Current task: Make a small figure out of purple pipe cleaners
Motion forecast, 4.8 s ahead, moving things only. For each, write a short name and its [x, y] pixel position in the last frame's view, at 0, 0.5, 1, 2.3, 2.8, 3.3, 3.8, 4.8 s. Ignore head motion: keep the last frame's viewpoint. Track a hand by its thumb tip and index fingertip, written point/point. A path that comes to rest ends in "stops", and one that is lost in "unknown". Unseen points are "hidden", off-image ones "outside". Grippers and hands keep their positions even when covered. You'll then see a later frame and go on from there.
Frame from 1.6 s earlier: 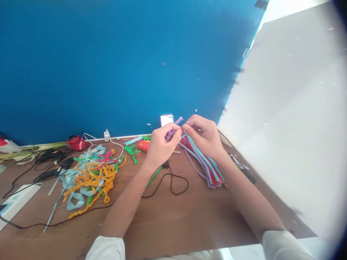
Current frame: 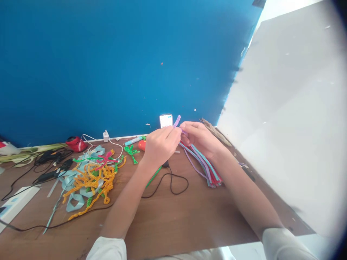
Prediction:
left hand: [179, 133]/[178, 138] [178, 128]/[178, 133] [177, 128]/[178, 133] [177, 126]/[176, 132] [180, 133]/[180, 135] [177, 127]/[177, 132] [181, 130]/[180, 135] [179, 125]/[178, 132]
right hand: [180, 125]/[184, 134] [183, 127]/[183, 120] [182, 130]/[179, 129] [182, 129]/[180, 127] [183, 127]/[189, 136] [182, 127]/[183, 122] [184, 125]/[183, 131] [184, 128]/[177, 127]

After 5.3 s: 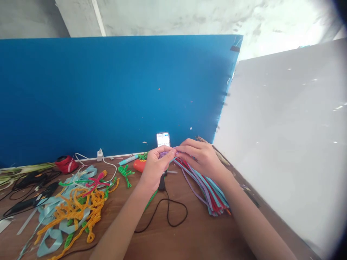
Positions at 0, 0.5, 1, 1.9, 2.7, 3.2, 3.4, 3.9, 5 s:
purple pipe cleaner figure: [170, 152] [171, 153] [170, 151] [178, 154] [171, 146] [165, 148] [163, 147] [169, 148] [173, 152]
left hand: [179, 150]/[176, 155] [178, 155]/[177, 159] [176, 154]/[176, 156] [175, 160]/[178, 164] [174, 153]/[175, 159] [173, 150]/[167, 139] [169, 148]/[164, 139] [164, 148]/[169, 148] [175, 152]/[173, 151]
right hand: [179, 155]/[172, 152] [177, 148]/[183, 157] [177, 146]/[180, 154] [180, 159]/[186, 165] [176, 151]/[180, 156] [180, 148]/[182, 151] [181, 147]/[182, 150] [184, 152]/[185, 154] [173, 156]/[175, 162]

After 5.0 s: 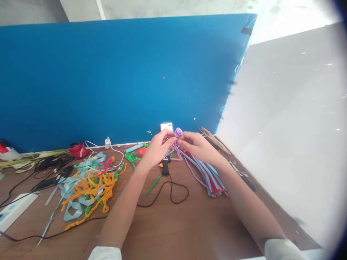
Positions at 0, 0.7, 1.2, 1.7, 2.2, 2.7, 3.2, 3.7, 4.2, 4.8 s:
purple pipe cleaner figure: [177, 139] [183, 139] [181, 141] [181, 142] [183, 138] [185, 133] [181, 136] [181, 140] stops
left hand: [178, 138]/[177, 138] [183, 140]/[185, 142] [182, 140]/[182, 147] [183, 140]/[184, 146] [183, 143]/[181, 147] [184, 139]/[183, 146] [180, 139]/[178, 148] [180, 143]/[177, 151] [179, 142]/[176, 152] [181, 141]/[180, 151]
right hand: [177, 141]/[178, 148] [183, 133]/[183, 132] [181, 134]/[182, 133] [181, 136]/[182, 135] [179, 138]/[180, 138] [181, 134]/[184, 130] [180, 138]/[180, 141] [179, 141]/[182, 143] [179, 141]/[182, 143] [182, 140]/[182, 143]

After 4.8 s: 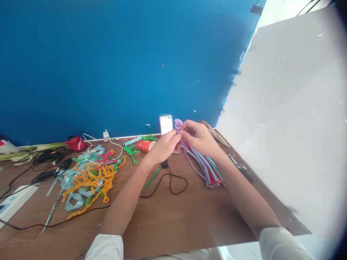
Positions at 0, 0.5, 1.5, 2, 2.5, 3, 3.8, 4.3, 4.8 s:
purple pipe cleaner figure: [178, 130] [179, 133] [178, 131] [177, 132] [180, 130] [179, 133] [171, 126] [172, 129] [171, 125]
left hand: [181, 134]/[180, 143] [181, 134]/[178, 146] [180, 130]/[180, 131] [180, 132]/[180, 134] [183, 132]/[181, 139] [183, 133]/[179, 141] [173, 123]/[173, 125] [176, 125]/[173, 131] [175, 124]/[173, 127]
right hand: [181, 132]/[182, 136] [182, 129]/[178, 124] [181, 127]/[179, 129] [180, 128]/[179, 132] [183, 125]/[183, 128] [183, 124]/[182, 121] [172, 133]/[176, 142] [174, 141]/[179, 146] [178, 127]/[178, 133]

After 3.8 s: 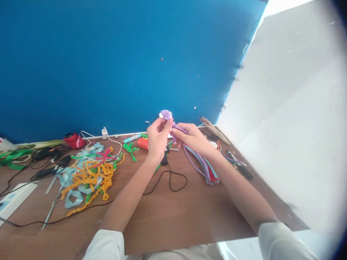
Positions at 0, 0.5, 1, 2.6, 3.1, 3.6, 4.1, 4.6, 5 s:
long purple pipe cleaner: [192, 162] [192, 162] [192, 162] [192, 162] [192, 162] [192, 162] [190, 153] [187, 146] [189, 126]
light blue pipe cleaner: hidden hidden hidden hidden hidden hidden [182, 136] [179, 147] [179, 147]
left hand: [173, 120]/[172, 122] [175, 121]/[173, 128] [175, 121]/[173, 123] [178, 121]/[176, 128] [175, 124]/[174, 129] [178, 132]/[176, 134] [177, 129]/[175, 137] [179, 126]/[176, 133] [177, 122]/[176, 129]
right hand: [171, 130]/[175, 139] [173, 138]/[179, 143] [178, 124]/[178, 130] [183, 149]/[183, 144] [184, 148]/[184, 147] [187, 141]/[188, 142] [191, 137]/[190, 138] [180, 129]/[175, 130] [183, 121]/[182, 120]

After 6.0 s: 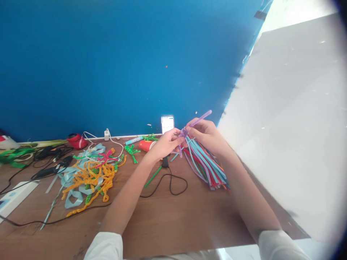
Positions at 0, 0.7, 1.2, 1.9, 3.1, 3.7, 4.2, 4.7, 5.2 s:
purple pipe cleaner figure: [183, 136] [184, 140] [180, 131] [177, 129] [163, 127] [166, 130] [169, 130] [179, 134] [177, 133]
long purple pipe cleaner: [187, 129] [192, 127] [189, 129] [181, 124] [185, 124] [185, 124] stops
left hand: [187, 138]/[184, 138] [189, 145]/[188, 133] [184, 133]/[183, 137] [181, 134]/[181, 137] [172, 121]/[170, 127] [173, 127]/[171, 133] [177, 124]/[178, 126] [186, 132]/[183, 139] [183, 132]/[181, 143]
right hand: [187, 128]/[186, 131] [194, 123]/[194, 126] [192, 125]/[193, 131] [182, 127]/[178, 127] [188, 122]/[187, 122] [194, 119]/[192, 116] [190, 123]/[190, 123] [184, 127]/[184, 125] [186, 127]/[185, 118]

